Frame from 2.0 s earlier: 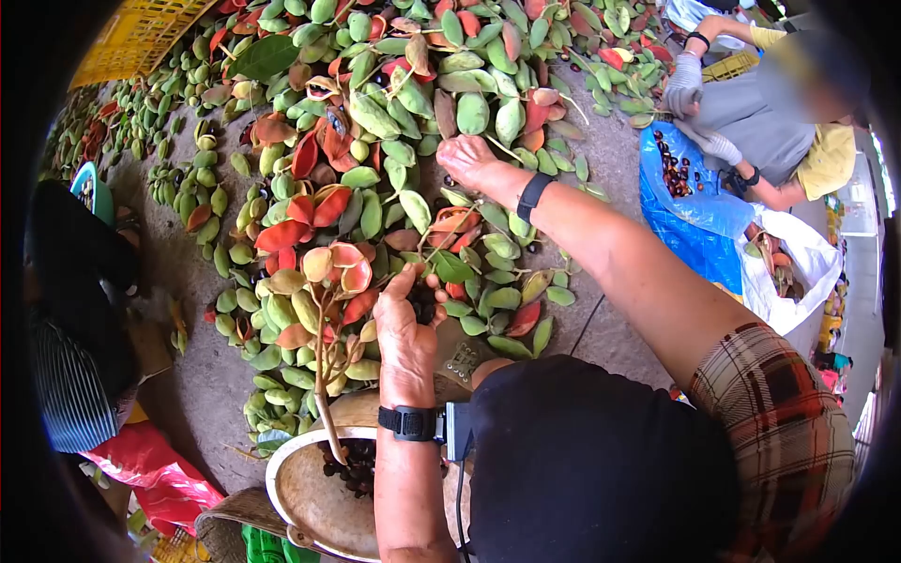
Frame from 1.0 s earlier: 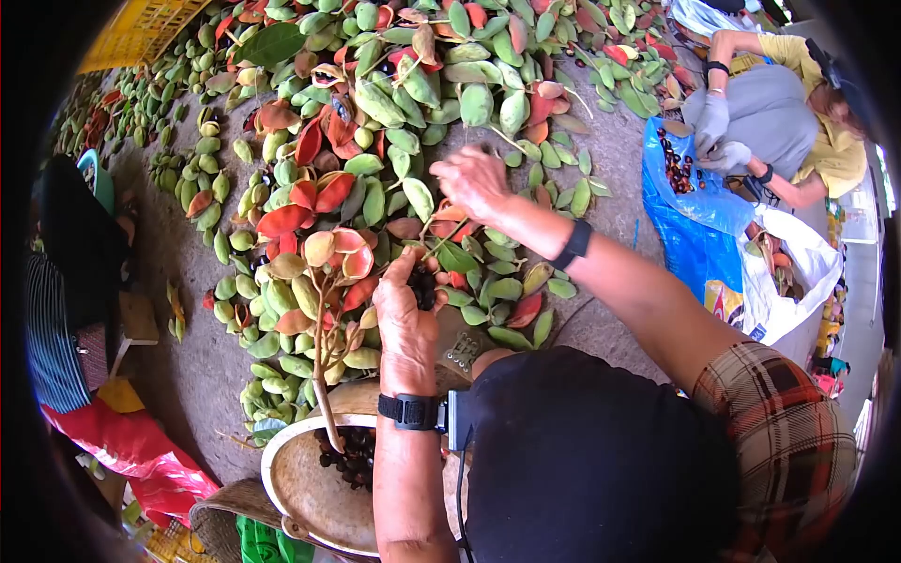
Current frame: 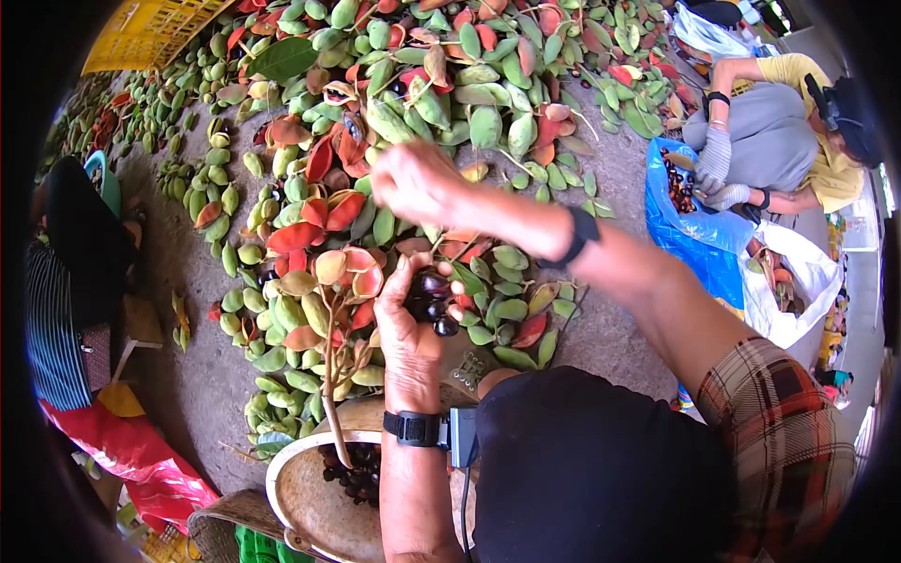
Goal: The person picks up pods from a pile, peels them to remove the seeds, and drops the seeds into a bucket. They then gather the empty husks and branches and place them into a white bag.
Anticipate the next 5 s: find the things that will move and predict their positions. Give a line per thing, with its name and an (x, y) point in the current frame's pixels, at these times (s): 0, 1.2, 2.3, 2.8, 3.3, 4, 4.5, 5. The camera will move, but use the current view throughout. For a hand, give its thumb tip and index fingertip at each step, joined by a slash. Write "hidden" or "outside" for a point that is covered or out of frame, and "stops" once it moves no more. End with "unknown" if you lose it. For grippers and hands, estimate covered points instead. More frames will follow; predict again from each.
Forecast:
left hand: (400, 259)/(425, 260) outside outside outside outside outside (330, 383)/(330, 374) (346, 383)/(346, 370)
right hand: (384, 188)/(389, 194) outside unknown

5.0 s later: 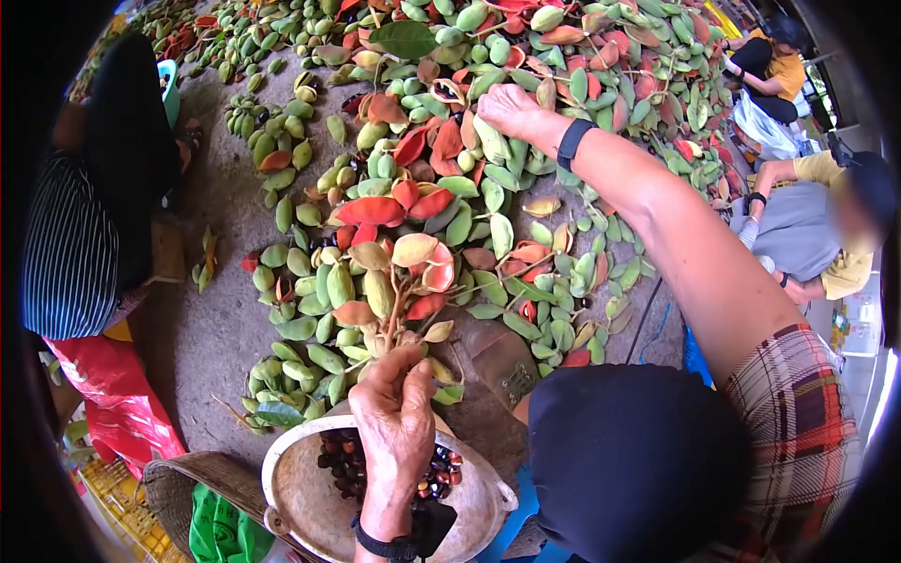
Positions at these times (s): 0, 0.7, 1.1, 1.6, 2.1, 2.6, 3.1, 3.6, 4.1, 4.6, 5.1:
tan pod with orange interior: (449, 93) (449, 93) (439, 85) (348, 259) (338, 293) (343, 310) (350, 310) (334, 334) (316, 362) (327, 364) (327, 364)
branch with yellowish pods: (398, 298) (405, 346) stops
handful of dark seeds: hidden (396, 353) (385, 342) hidden hidden hidden hidden hidden hidden (245, 345) (267, 334)
left hand: (426, 364)/(423, 353) (365, 308)/(391, 303) (375, 300)/(393, 297) (321, 281)/(363, 258) (317, 319)/(350, 314) (335, 311)/(357, 318) (334, 327)/(343, 320) (337, 359)/(343, 356) (295, 376)/(289, 381) (234, 305)/(247, 329) (250, 305)/(265, 325)
right hand: (491, 112)/(494, 112) (394, 272)/(406, 265) (438, 89)/(449, 88) (358, 272)/(352, 247) (321, 315)/(333, 303) (332, 312)/(330, 304) (316, 349)/(319, 331) (312, 357)/(324, 339) (276, 290)/(282, 285) (249, 314)/(259, 310) (251, 306)/(251, 311)

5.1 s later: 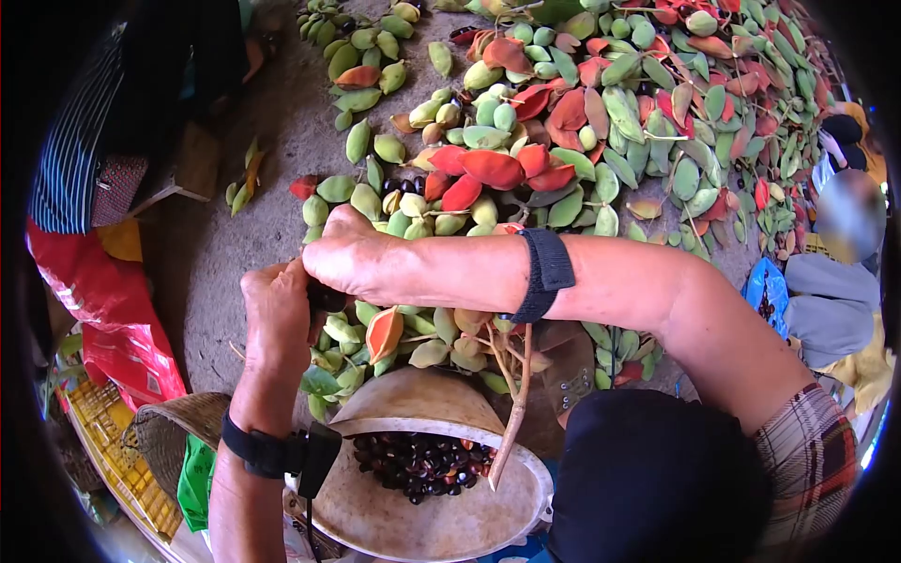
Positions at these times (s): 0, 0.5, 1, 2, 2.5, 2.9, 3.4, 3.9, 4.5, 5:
orange-brown pod: hidden hidden (311, 232) (320, 297) (249, 356) (210, 532) hidden hidden hidden hidden
dark red pod: (465, 35) (465, 35) (465, 35) hidden hidden hidden hidden hidden outside outside
handful of dark seeds: (324, 297) (322, 256) (314, 263) (295, 322) (234, 382) (203, 554) hidden hidden hidden hidden
left hand: (306, 254)/(323, 284) (308, 205)/(328, 237) (294, 210)/(314, 221) (305, 259)/(322, 286) (229, 321)/(253, 347) (175, 514)/(194, 513) outside unknown
right hand: (311, 261)/(308, 265) (312, 219)/(310, 219) (329, 240)/(304, 238) (444, 46)/(442, 45) (411, 69)/(406, 66) (429, 232)/(355, 232) unknown

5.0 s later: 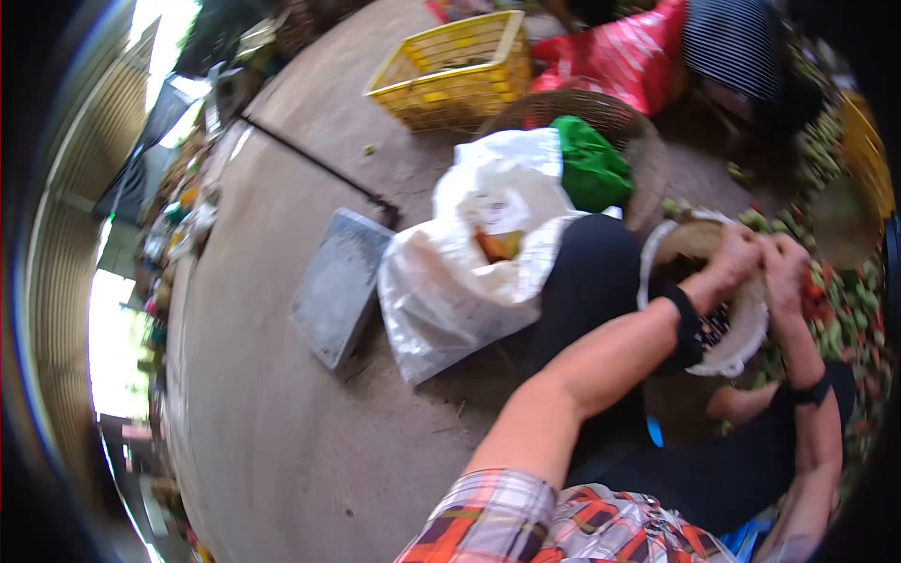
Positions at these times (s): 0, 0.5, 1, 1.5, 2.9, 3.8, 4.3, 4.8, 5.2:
dark red pod: (762, 248) hidden hidden hidden (760, 258) (768, 248) (767, 261) (766, 273) (790, 246)
left hand: (761, 244)/(763, 252) (760, 245)/(758, 235) (764, 259)/(755, 274) (755, 244)/(757, 256) (760, 254)/(746, 259) (766, 243)/(769, 247) (759, 264)/(772, 266) (762, 264)/(769, 268) (781, 232)/(786, 234)
right hand: (762, 236)/(765, 251) (758, 240)/(760, 251) (771, 254)/(768, 258) (762, 250)/(763, 249) (768, 263)/(770, 267) (780, 247)/(784, 264) (611, 112)/(602, 132) (775, 139)/(763, 137) (830, 236)/(821, 233)

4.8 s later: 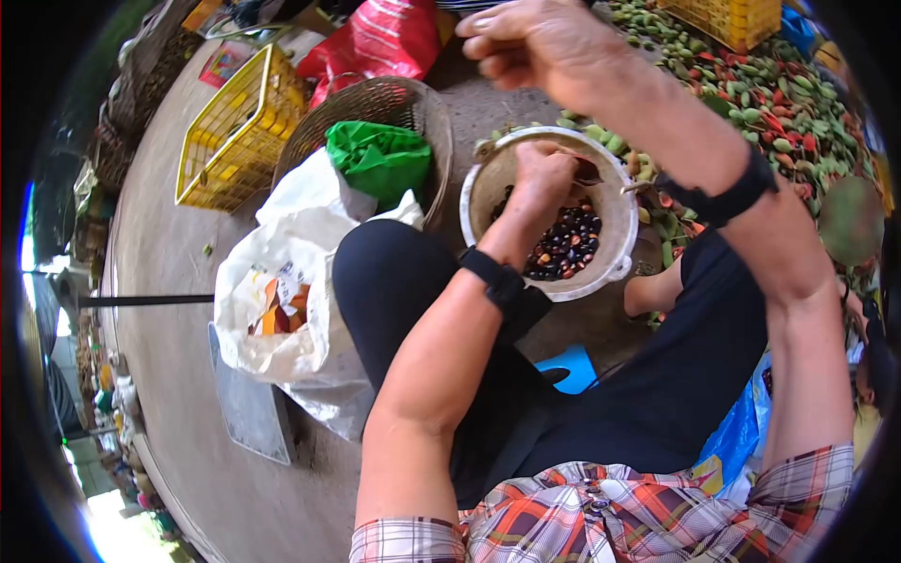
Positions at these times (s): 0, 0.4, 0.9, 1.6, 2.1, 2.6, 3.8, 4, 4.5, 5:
white woven sack: (282, 310) (282, 310) (282, 310) (266, 328) (292, 321) (294, 309) (284, 412) (287, 412) (185, 371) (286, 314)
dark red pod: (584, 170) (586, 129) (261, 313) hidden hidden hidden hidden hidden hidden hidden
left hand: (575, 162)/(590, 160) (566, 120)/(578, 118) (294, 352)/(281, 327) (285, 456)/(277, 444) (332, 440)/(331, 408) (311, 402)/(312, 360) (232, 372)/(220, 324) (219, 352)/(214, 334) (101, 352)/(102, 355) (181, 294)/(169, 277)
right hand: (486, 22)/(471, 30) (649, 84)/(635, 87) (634, 79)/(622, 82) (545, 108)/(534, 107) (580, 112)/(573, 109) (629, 95)/(622, 94) (409, 497)/(405, 484) (395, 485)/(392, 470) (235, 384)/(241, 372) (498, 93)/(492, 89)

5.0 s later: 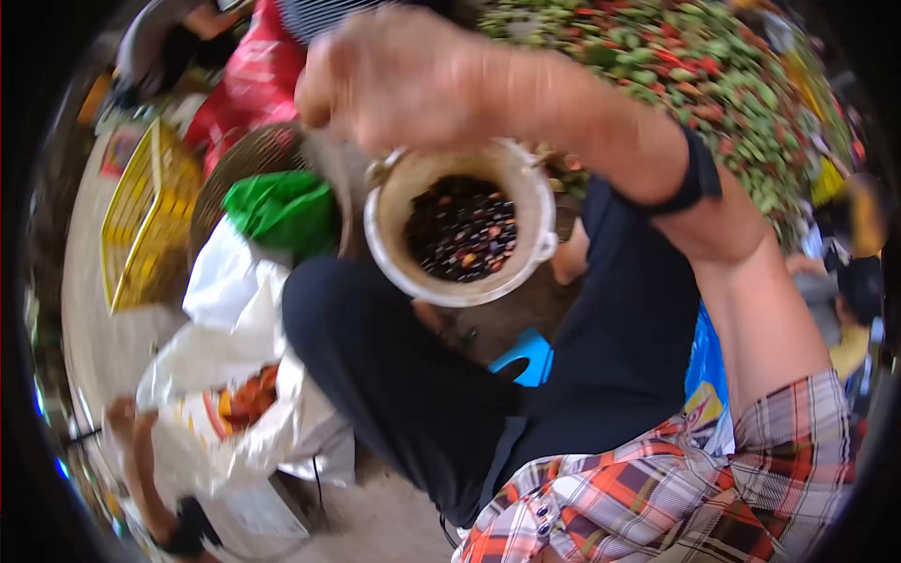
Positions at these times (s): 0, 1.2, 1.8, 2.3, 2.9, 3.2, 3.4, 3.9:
cluster of open red pods: (555, 102) (555, 102) (555, 102) (555, 102) (555, 102) (564, 112) (584, 120) (612, 104)
left hand: (141, 414)/(125, 400) (431, 121)/(425, 127) (428, 117)/(423, 126) stops
right hand: (350, 126)/(345, 122) (508, 98)/(506, 97) (515, 106)/(510, 107) (511, 103)/(511, 100) (524, 95)/(522, 91) (561, 112)/(560, 102) (593, 119)/(590, 115) (632, 120)/(631, 109)

